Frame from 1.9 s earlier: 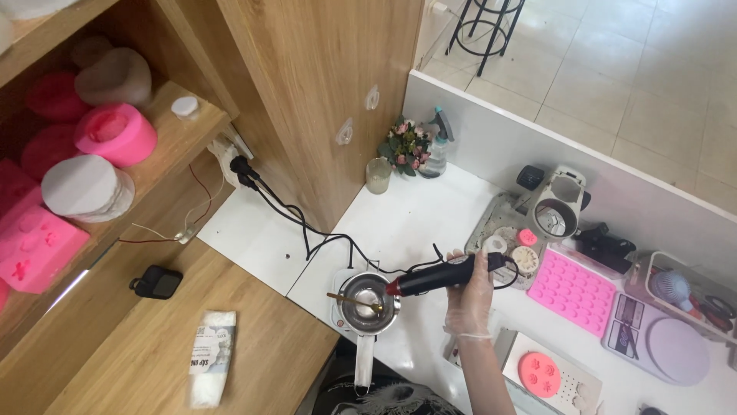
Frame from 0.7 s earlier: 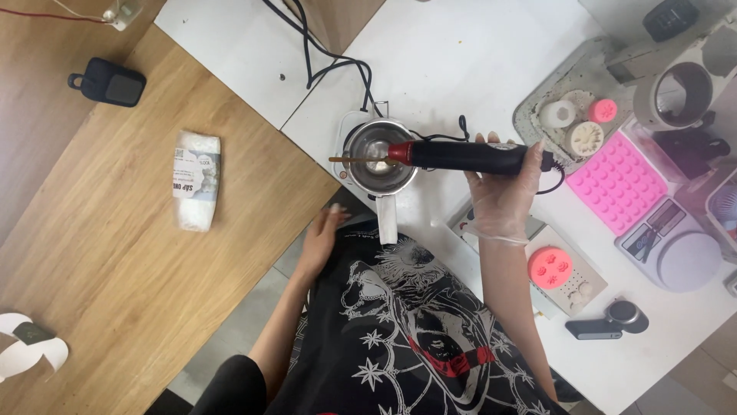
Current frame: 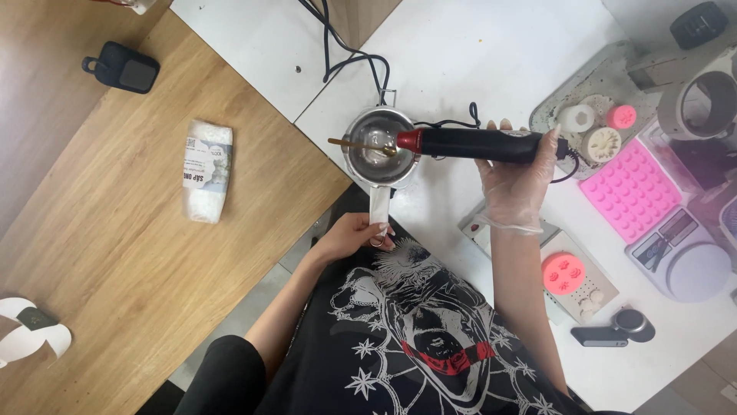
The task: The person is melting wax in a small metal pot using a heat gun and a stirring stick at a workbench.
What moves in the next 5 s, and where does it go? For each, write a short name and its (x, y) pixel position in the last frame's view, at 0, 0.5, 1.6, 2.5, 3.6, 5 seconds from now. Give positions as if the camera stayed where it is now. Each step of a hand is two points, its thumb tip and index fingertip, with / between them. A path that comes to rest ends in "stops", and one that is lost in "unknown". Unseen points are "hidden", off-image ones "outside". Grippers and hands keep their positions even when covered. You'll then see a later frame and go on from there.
black heat gun with red nozzle: (480, 144) (475, 150) (456, 165) (458, 166) (452, 167) (446, 136)
small metal pot with white handle: (381, 148) (379, 165) (379, 165) (379, 165) (379, 165) (373, 67)
left hand: (382, 222)/(389, 231) (312, 243)/(316, 257) (327, 286)/(319, 280) (310, 300)/(318, 304) (300, 294)/(307, 294) (378, 196)/(379, 207)
right hand: (560, 133)/(524, 137) (553, 141)/(518, 142) (533, 150)/(492, 154) (535, 149)/(498, 155) (525, 148)/(489, 154) (519, 145)/(485, 140)

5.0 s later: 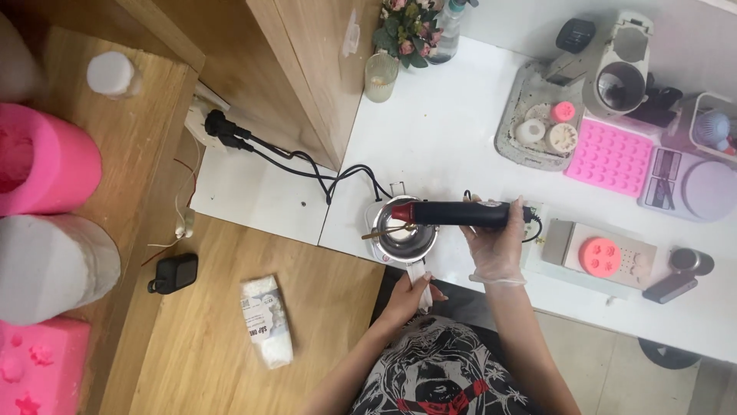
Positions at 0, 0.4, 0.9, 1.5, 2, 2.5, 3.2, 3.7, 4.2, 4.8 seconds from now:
black heat gun with red nozzle: (462, 214) (458, 222) (461, 235) (462, 236) (466, 239) (475, 245) (471, 234) (483, 224) (473, 242) (453, 229)
small metal pot with white handle: (405, 231) (400, 247) (397, 249) (392, 254) (388, 247) (392, 245) (400, 248) (405, 244) (407, 240) (411, 244)
left hand: (428, 275)/(431, 281) (423, 278)/(425, 279) (418, 275)/(419, 272) (411, 279)/(415, 276) (406, 274)/(411, 276) (408, 276)/(411, 277) (412, 282)/(416, 286) (408, 285)/(410, 285) (410, 281)/(411, 279) (400, 265)/(395, 255)
right hand: (523, 201)/(494, 204) (521, 213)/(492, 213) (526, 229)/(502, 224) (528, 235)/(502, 227) (533, 242)/(501, 228) (538, 247)/(508, 233) (532, 236)/(504, 229) (548, 228)/(512, 220) (535, 242)/(500, 234) (505, 233)/(482, 225)

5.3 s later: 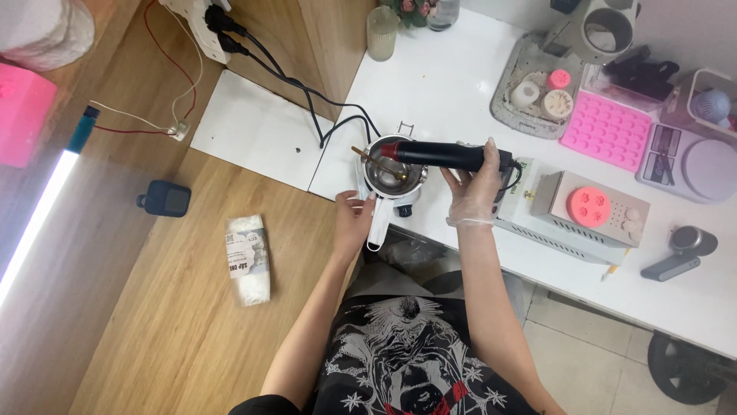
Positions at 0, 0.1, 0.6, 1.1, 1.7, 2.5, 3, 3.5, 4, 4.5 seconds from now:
left hand: (372, 196)/(355, 192) (360, 184)/(344, 179) (361, 204)/(348, 199) (359, 209)/(350, 207) (362, 214)/(355, 211) (368, 213)/(365, 211) (374, 214)/(361, 207) (382, 216)/(380, 210) (380, 215)/(383, 214) (356, 213)/(354, 211)
right hand: (491, 143)/(475, 147) (492, 139)/(475, 145) (489, 152)/(476, 155) (483, 159)/(480, 162) (476, 164)/(477, 166) (481, 161)/(482, 159) (478, 157)/(475, 154) (476, 153)/(475, 152) (474, 152)/(471, 152) (471, 152)/(463, 154)

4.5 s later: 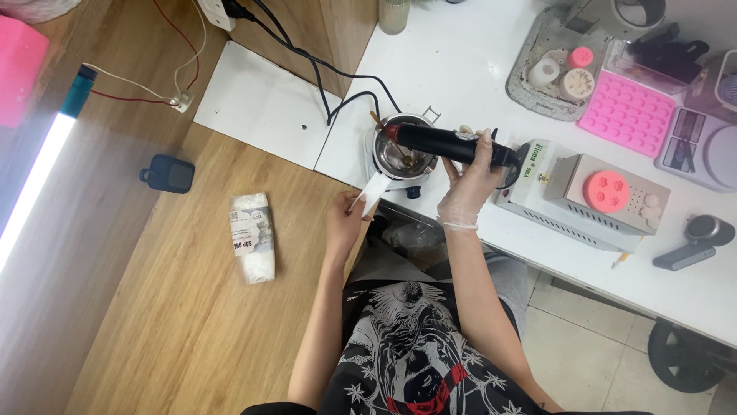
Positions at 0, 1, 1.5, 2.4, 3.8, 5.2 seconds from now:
left hand: (361, 198)/(360, 195) (350, 199)/(349, 199) (340, 191)/(343, 193) (327, 157)/(330, 164) (324, 135)/(327, 142) (325, 129)/(330, 138)
right hand: (487, 136)/(478, 137) (489, 138)/(481, 141) (491, 138)/(481, 140) (495, 136)/(484, 137) stops

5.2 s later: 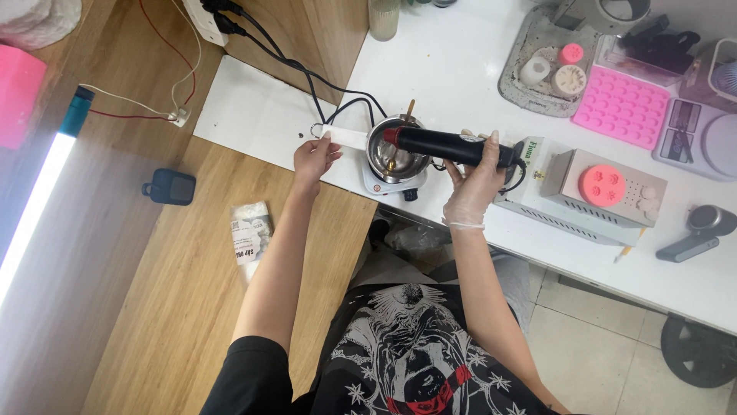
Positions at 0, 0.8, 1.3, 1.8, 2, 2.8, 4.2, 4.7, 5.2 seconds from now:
black heat gun with red nozzle: (448, 146) (448, 148) (451, 150) (452, 150) (454, 149) (457, 150) (456, 155) (459, 156) (480, 148)
left hand: (326, 135)/(331, 144) (328, 134)/(334, 144) (333, 136)/(333, 143) (334, 139)/(335, 144) (335, 138)/(336, 145) (325, 134)/(325, 138) (340, 110)/(339, 117) (340, 114)/(341, 119) (321, 183)/(316, 184)
right hand: (495, 137)/(480, 139) (495, 139)/(482, 143) (498, 141)/(485, 145) (501, 142)/(490, 144) (500, 141)/(487, 144) (503, 141)/(489, 143) (504, 143)/(486, 149) (509, 143)/(486, 151) (533, 146)/(511, 148)

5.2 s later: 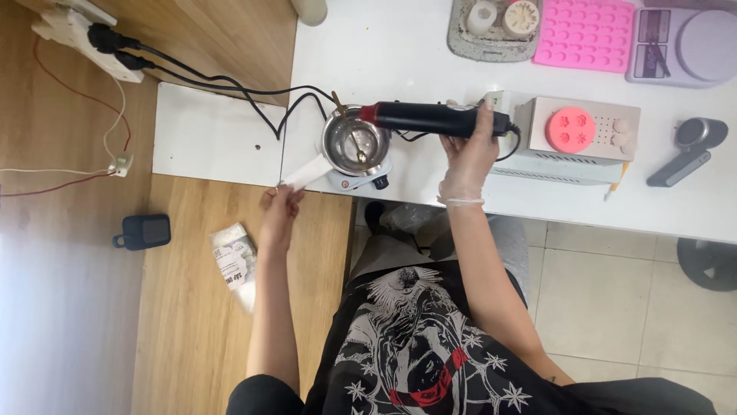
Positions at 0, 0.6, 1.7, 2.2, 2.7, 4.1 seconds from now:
black heat gun with red nozzle: (434, 119) (430, 121) (410, 119) (413, 105) (437, 91) (378, 133)
left hand: (287, 187)/(283, 189) (338, 186)/(341, 191) (393, 174)/(406, 183) (394, 186)/(405, 193) (391, 189)/(402, 199) (390, 184)/(403, 192)
right hand: (488, 105)/(467, 110) (480, 105)/(468, 108) (419, 99)/(428, 91) (418, 92)/(433, 78) (444, 78)/(457, 66) (375, 127)/(394, 105)

